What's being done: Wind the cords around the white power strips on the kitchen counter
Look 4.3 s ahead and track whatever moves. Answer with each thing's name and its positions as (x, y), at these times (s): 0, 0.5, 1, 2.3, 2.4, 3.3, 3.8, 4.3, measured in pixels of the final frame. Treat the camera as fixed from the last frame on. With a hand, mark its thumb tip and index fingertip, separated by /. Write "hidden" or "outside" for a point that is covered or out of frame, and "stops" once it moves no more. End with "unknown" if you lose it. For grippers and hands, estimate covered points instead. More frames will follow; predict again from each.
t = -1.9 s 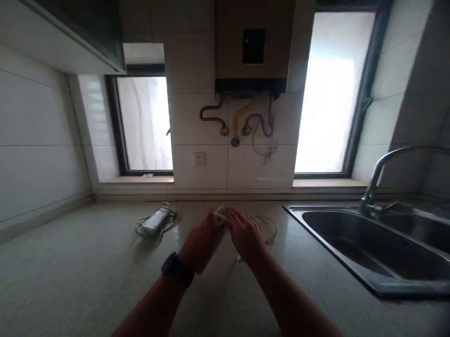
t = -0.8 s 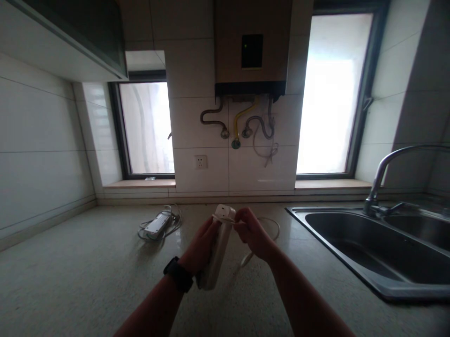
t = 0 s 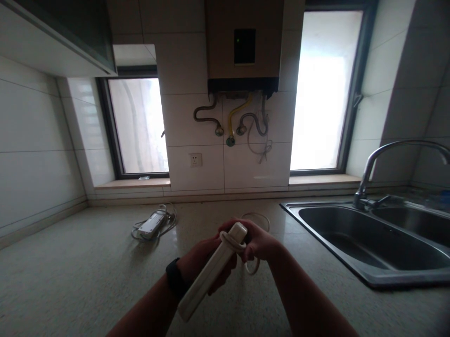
white power strip with cord: (214, 269) (221, 238) (223, 228) (214, 242) (214, 243) (218, 259) (221, 250) (223, 231)
left hand: (223, 235)/(237, 254) (223, 236)/(224, 219) (217, 241)/(216, 207) (219, 254)/(213, 209) (218, 253)/(216, 211) (208, 264)/(233, 259) (212, 256)/(235, 249) (221, 242)/(223, 210)
right hand: (241, 266)/(221, 232) (230, 225)/(232, 220) (222, 217)/(228, 221) (225, 225)/(224, 224) (225, 225)/(228, 219) (237, 255)/(234, 235) (234, 242)/(235, 232) (221, 227)/(226, 227)

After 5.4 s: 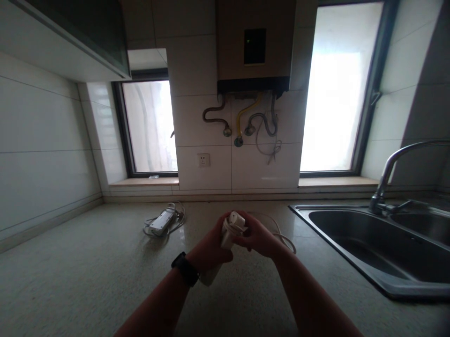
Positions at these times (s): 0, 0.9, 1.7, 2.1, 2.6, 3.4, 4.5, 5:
white power strip with cord: (224, 245) (225, 252) (224, 232) (224, 247) (220, 253) (216, 256) (235, 234) (230, 234)
left hand: (229, 257)/(234, 215) (233, 262)/(234, 217) (234, 231)/(230, 216) (240, 236)/(238, 225) (233, 247)/(234, 235) (225, 249)/(233, 235) (233, 245)/(239, 213) (229, 247)/(238, 214)
right hand: (231, 240)/(231, 218) (234, 233)/(234, 226) (232, 231)/(231, 219) (233, 233)/(234, 215) (233, 244)/(229, 214) (232, 253)/(228, 216) (235, 229)/(237, 216) (235, 236)/(236, 217)

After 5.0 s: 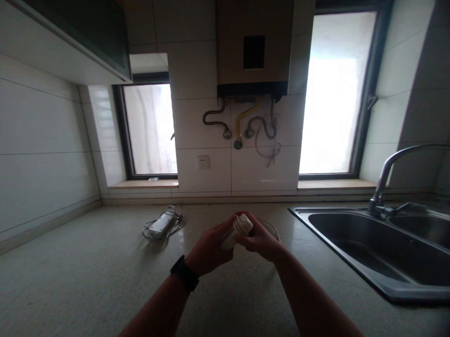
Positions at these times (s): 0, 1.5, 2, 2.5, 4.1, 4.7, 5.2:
white power strip with cord: (231, 237) (221, 253) (228, 234) (222, 242) (219, 265) (220, 266) (218, 257)
left hand: (229, 250)/(238, 216) (223, 245)/(233, 236) (234, 251)/(224, 207) (229, 249)/(226, 214) (228, 255)/(227, 214) unknown
right hand: (235, 238)/(236, 220) (235, 238)/(236, 221) (233, 230)/(240, 216) (226, 237)/(232, 220) (235, 248)/(228, 217) (237, 245)/(228, 219) (231, 239)/(229, 217)

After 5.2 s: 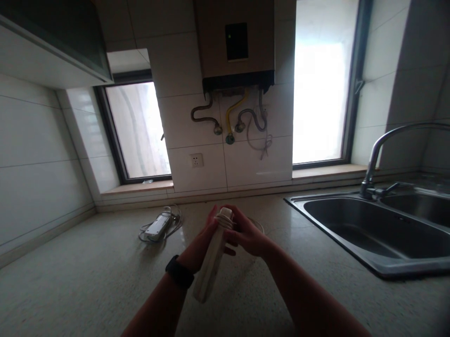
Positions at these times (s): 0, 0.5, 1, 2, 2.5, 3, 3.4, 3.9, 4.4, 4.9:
white power strip with cord: (213, 255) (227, 228) (228, 226) (227, 237) (225, 240) (231, 227) (227, 224) (227, 235) (229, 227) (223, 224)
right hand: (224, 235)/(222, 214) (229, 217)/(237, 202) (228, 218)/(235, 202) (233, 229)/(234, 204) (239, 245)/(232, 203) (232, 229)/(237, 199) (226, 225)/(233, 200) (232, 232)/(232, 203) (226, 224)/(233, 211) (217, 219)/(229, 213)

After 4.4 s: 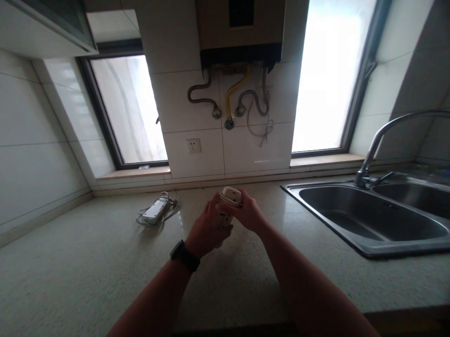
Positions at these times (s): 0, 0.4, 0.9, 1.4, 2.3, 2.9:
white power strip with cord: (226, 211) (220, 208) (210, 220) (214, 230) (221, 207) (218, 207)
left hand: (231, 227)/(219, 193) (223, 211)/(210, 188) (221, 217)/(217, 197) (225, 233)/(228, 217) unknown
right hand: (223, 208)/(230, 196) (214, 203)/(226, 197) (217, 213)/(219, 197) (225, 222)/(220, 201) (220, 206)/(222, 202) (215, 206)/(216, 199)

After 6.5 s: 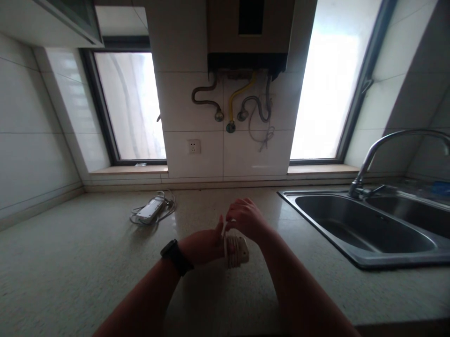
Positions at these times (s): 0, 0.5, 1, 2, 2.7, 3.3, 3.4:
white power strip with cord: (225, 250) (220, 236) (214, 229) (209, 228) (204, 228) (208, 228) (208, 230)
left hand: (234, 251)/(232, 221) (230, 234)/(224, 228) (221, 227)/(217, 222) (214, 225)/(210, 219) unknown
right hand: (225, 228)/(228, 222) (223, 221)/(226, 219) (230, 220)/(225, 215) (219, 227)/(222, 220) (214, 237)/(215, 223) (220, 235)/(214, 223) (221, 232)/(215, 221)

